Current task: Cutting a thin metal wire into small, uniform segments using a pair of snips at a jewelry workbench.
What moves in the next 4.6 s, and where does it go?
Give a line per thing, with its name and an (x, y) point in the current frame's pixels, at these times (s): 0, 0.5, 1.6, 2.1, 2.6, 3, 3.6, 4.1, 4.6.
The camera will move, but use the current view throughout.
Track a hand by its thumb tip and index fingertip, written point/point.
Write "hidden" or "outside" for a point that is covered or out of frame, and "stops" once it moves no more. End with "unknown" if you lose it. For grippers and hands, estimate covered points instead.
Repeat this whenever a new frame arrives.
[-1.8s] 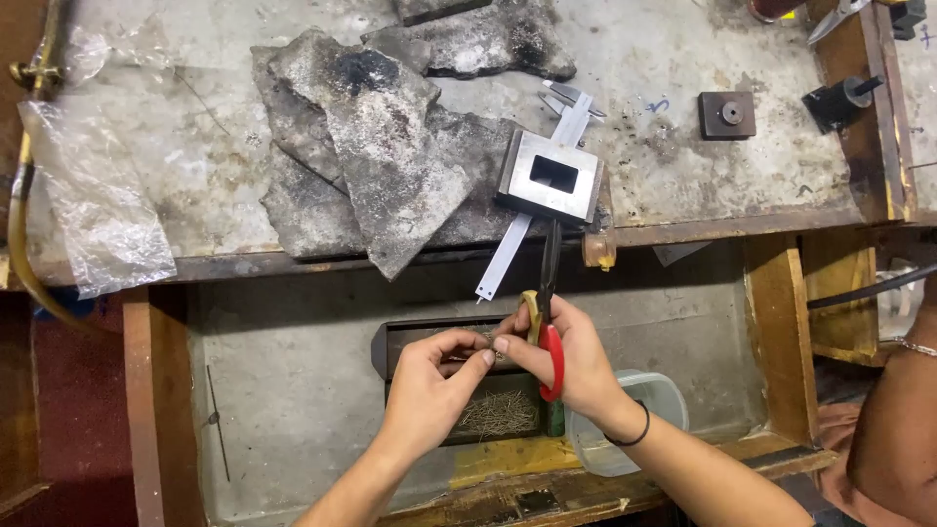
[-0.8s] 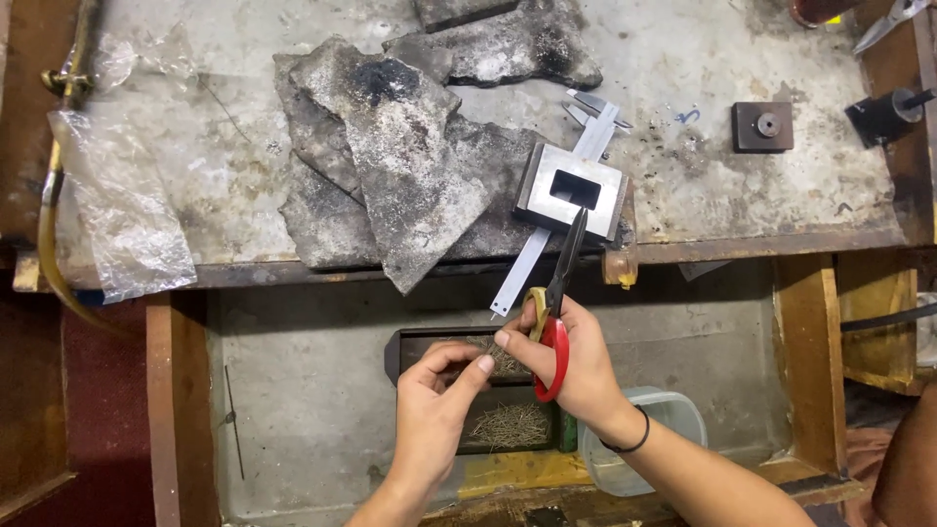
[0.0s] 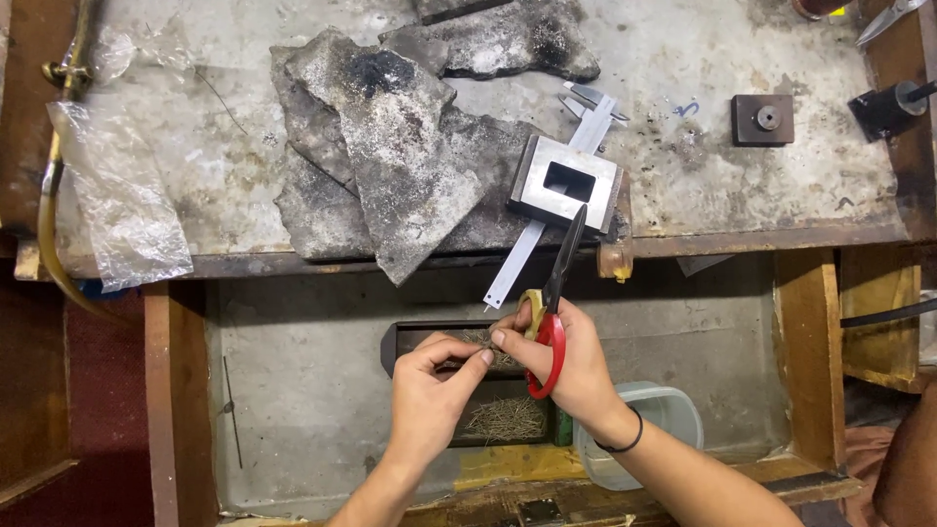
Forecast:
snips with red and yellow handles: (550, 305) (543, 314) (544, 321) (577, 369) (551, 403) (566, 388) (560, 371) (538, 329) (534, 311)
small bundle of thin wires: (488, 347) (492, 351) (491, 351) (480, 362) (481, 371) (478, 371) (472, 368) (486, 376) (486, 365)
left hand: (490, 355)/(490, 357) (495, 358)/(496, 364) (493, 357)/(496, 356) (479, 373)/(473, 377) (481, 381)/(474, 385) (477, 382)/(471, 387) (472, 379)/(466, 385) (488, 383)/(485, 390) (485, 372)/(480, 380)
right hand: (495, 335)/(519, 328) (494, 342)/(517, 335) (497, 344)/(521, 335) (551, 397)/(592, 389) (531, 428)/(589, 419) (537, 411)/(569, 413) (530, 386)/(547, 389) (494, 367)/(516, 354) (495, 349)/(516, 335)

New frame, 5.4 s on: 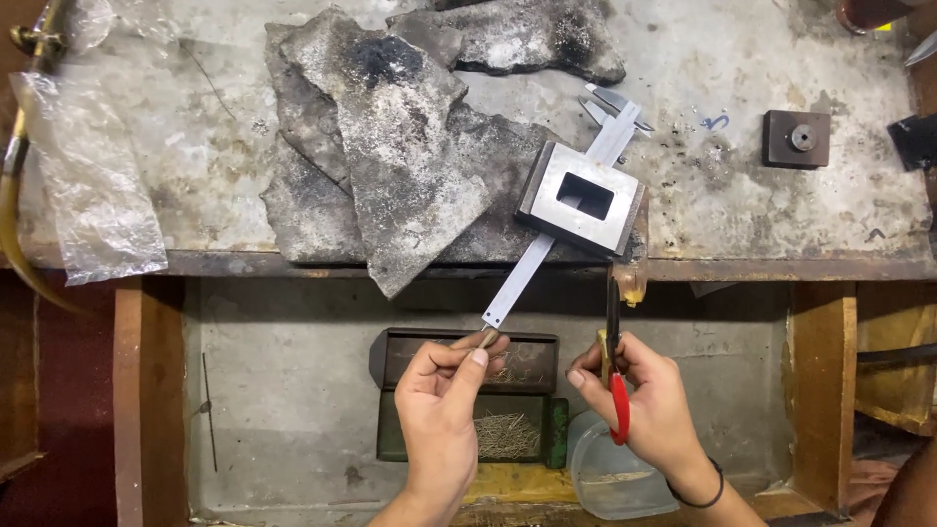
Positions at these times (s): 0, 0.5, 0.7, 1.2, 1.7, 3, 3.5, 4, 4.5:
snips with red and yellow handles: (613, 359) (602, 365) (593, 372) (593, 388) (585, 399) (562, 384) (560, 393) (556, 427) (555, 435)
small bundle of thin wires: (486, 340) (485, 336) (485, 336) (487, 336) (487, 336) (485, 336) (490, 345) (494, 388) (484, 395)
left hand: (481, 353)/(475, 366) (480, 351)/(475, 361) (481, 350)/(473, 361) (481, 349)/(474, 360) (481, 348)/(475, 364) (483, 349)/(478, 358) (484, 359)/(481, 369) (489, 398)/(480, 411) (477, 406)/(467, 416)
right hand: (572, 374)/(587, 374) (567, 375)/(583, 374) (569, 392)/(594, 383) (575, 414)/(607, 401) (566, 441)/(594, 415) (544, 419)/(568, 405) (543, 419)/(584, 412) (546, 450)/(584, 449) (541, 457)/(587, 456)

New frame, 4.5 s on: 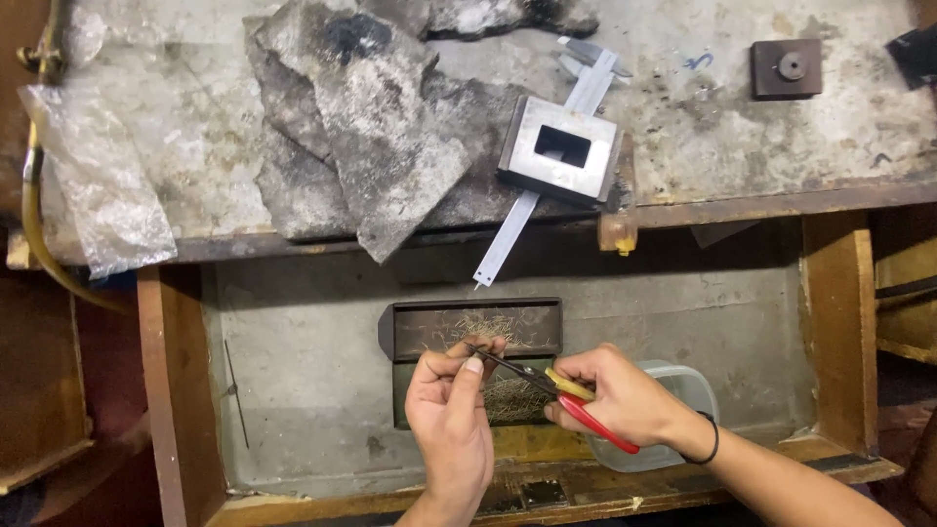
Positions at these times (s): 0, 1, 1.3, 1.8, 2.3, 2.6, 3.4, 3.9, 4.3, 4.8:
snips with red and yellow handles: (558, 389) (546, 356) (555, 349) (612, 327) (628, 315) (631, 311) (646, 305) (664, 301) (647, 301) (667, 296)
small bundle of thin wires: (480, 351) (463, 336) hidden hidden hidden hidden hidden hidden hidden hidden
left hand: (474, 363)/(465, 372) (460, 354)/(456, 367) (449, 365)/(448, 378) (500, 400)/(498, 393) (487, 437)/(465, 417) (478, 421)/(472, 415) (511, 412)/(509, 376) (544, 414)/(552, 392) (616, 431)/(616, 439) (676, 454)/(630, 439)
right hand: (546, 411)/(589, 406) (534, 382)/(580, 366) (547, 379)/(593, 370) (595, 357)/(653, 353) (609, 341)/(671, 338) (612, 338)/(675, 336) (632, 330)/(682, 335) (641, 325)/(703, 329) (631, 323)/(696, 323) (644, 321)/(712, 322)

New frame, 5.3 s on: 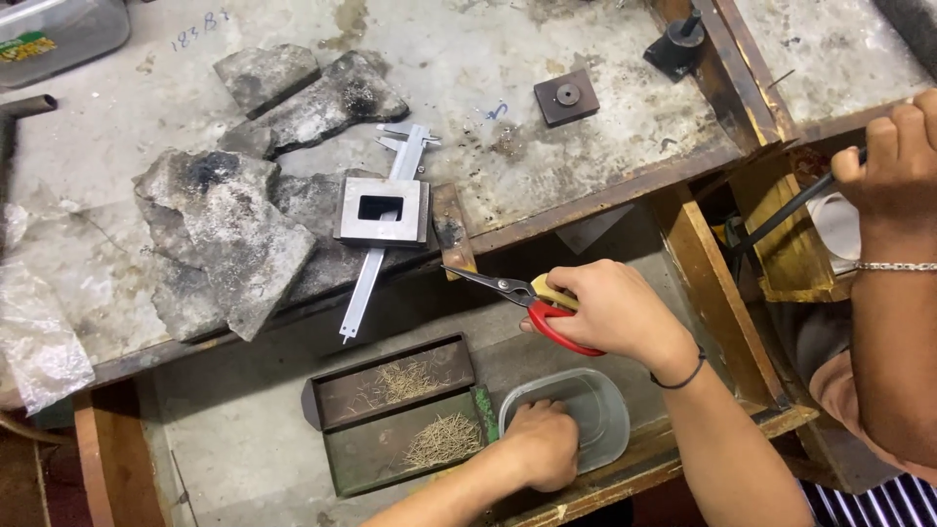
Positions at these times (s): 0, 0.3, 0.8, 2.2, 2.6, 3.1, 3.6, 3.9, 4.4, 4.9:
snips with red and yellow handles: (536, 299) (540, 292) (543, 288) (589, 368) (602, 389) (606, 394) (596, 393) (603, 386) (598, 445) (608, 443)
left hand: (574, 459)/(563, 441) (564, 455)/(559, 446) (563, 450)/(562, 444) (568, 431)/(579, 427) (575, 421)/(581, 426) (579, 423)/(584, 425) (576, 421)/(583, 422) (577, 419)/(580, 388) (574, 408)/(564, 366) (576, 411)/(565, 371)
right hand: (537, 315)/(577, 311) (550, 306)/(586, 304) (548, 303)/(586, 302) (574, 407)/(610, 385) (579, 414)/(586, 404) (587, 417)/(603, 417) (592, 416)/(601, 417) (583, 409)/(593, 401) (568, 451)/(575, 404) (576, 439)/(596, 423)

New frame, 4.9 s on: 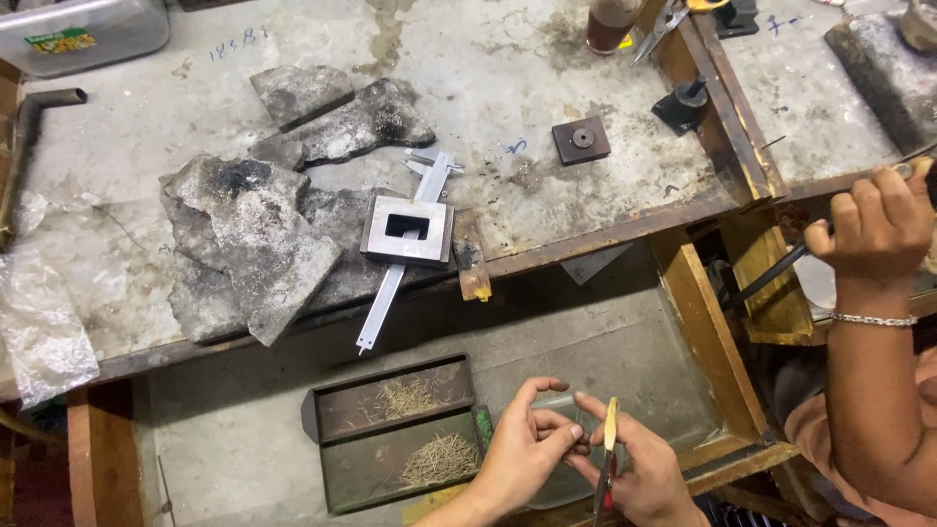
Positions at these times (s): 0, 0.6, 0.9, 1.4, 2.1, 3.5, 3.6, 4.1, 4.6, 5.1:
left hand: (580, 431)/(569, 392) (582, 436)/(575, 400) (578, 433)/(573, 398) (579, 431)/(571, 394) (577, 434)/(569, 398) (576, 430)/(570, 395) (576, 430)/(571, 397) (573, 425)/(573, 396) (570, 437)/(569, 415) (568, 433)/(566, 429)
right hand: (575, 460)/(595, 445) (579, 457)/(586, 432) (578, 453)/(595, 441) (569, 458)/(584, 441) (598, 456)/(578, 432) (570, 450)/(578, 431) (565, 452)/(576, 433) (564, 448)/(579, 439) (565, 451)/(579, 443) (572, 444)/(581, 439)

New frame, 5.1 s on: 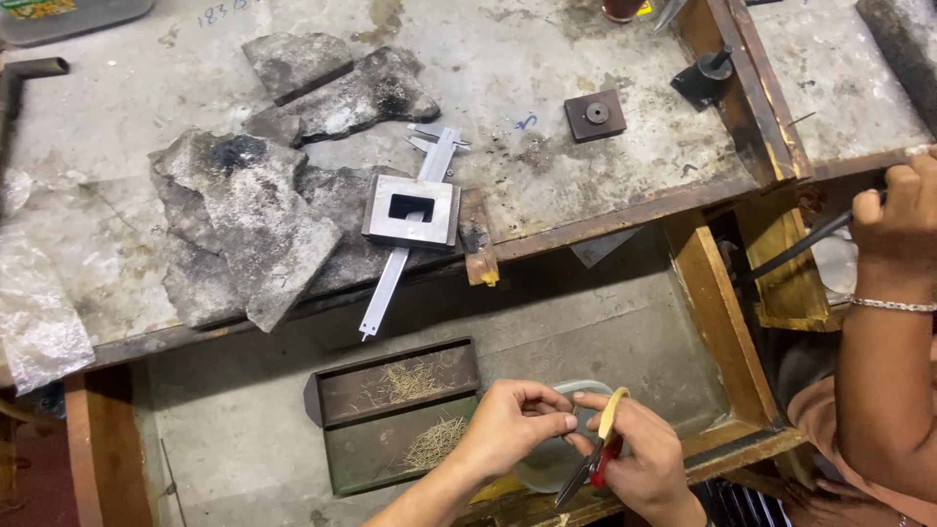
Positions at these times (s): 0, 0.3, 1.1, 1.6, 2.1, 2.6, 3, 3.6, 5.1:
snips with red and yellow handles: (597, 449) (603, 449) (593, 456) (571, 466) (483, 379) (452, 360) (463, 340) (457, 356) (457, 365)
small bundle of thin wires: (574, 414) (578, 410) (573, 413) (552, 422) (448, 401) (421, 385) (422, 378) (426, 383) (431, 390)
left hand: (577, 421)/(575, 416) (580, 418)/(576, 413) (577, 415)/(577, 415) (556, 430)/(556, 432) (448, 407)/(451, 406) (429, 395)/(429, 388) (424, 386)/(423, 390) (430, 390)/(433, 393) (434, 395)/(434, 400)
right hand: (580, 431)/(590, 427) (572, 434)/(593, 420) (564, 434)/(584, 426) (544, 443)/(562, 438) (450, 401)/(459, 382) (420, 375)/(435, 370) (429, 367)/(448, 357) (425, 377)/(441, 370) (433, 385)/(442, 378)

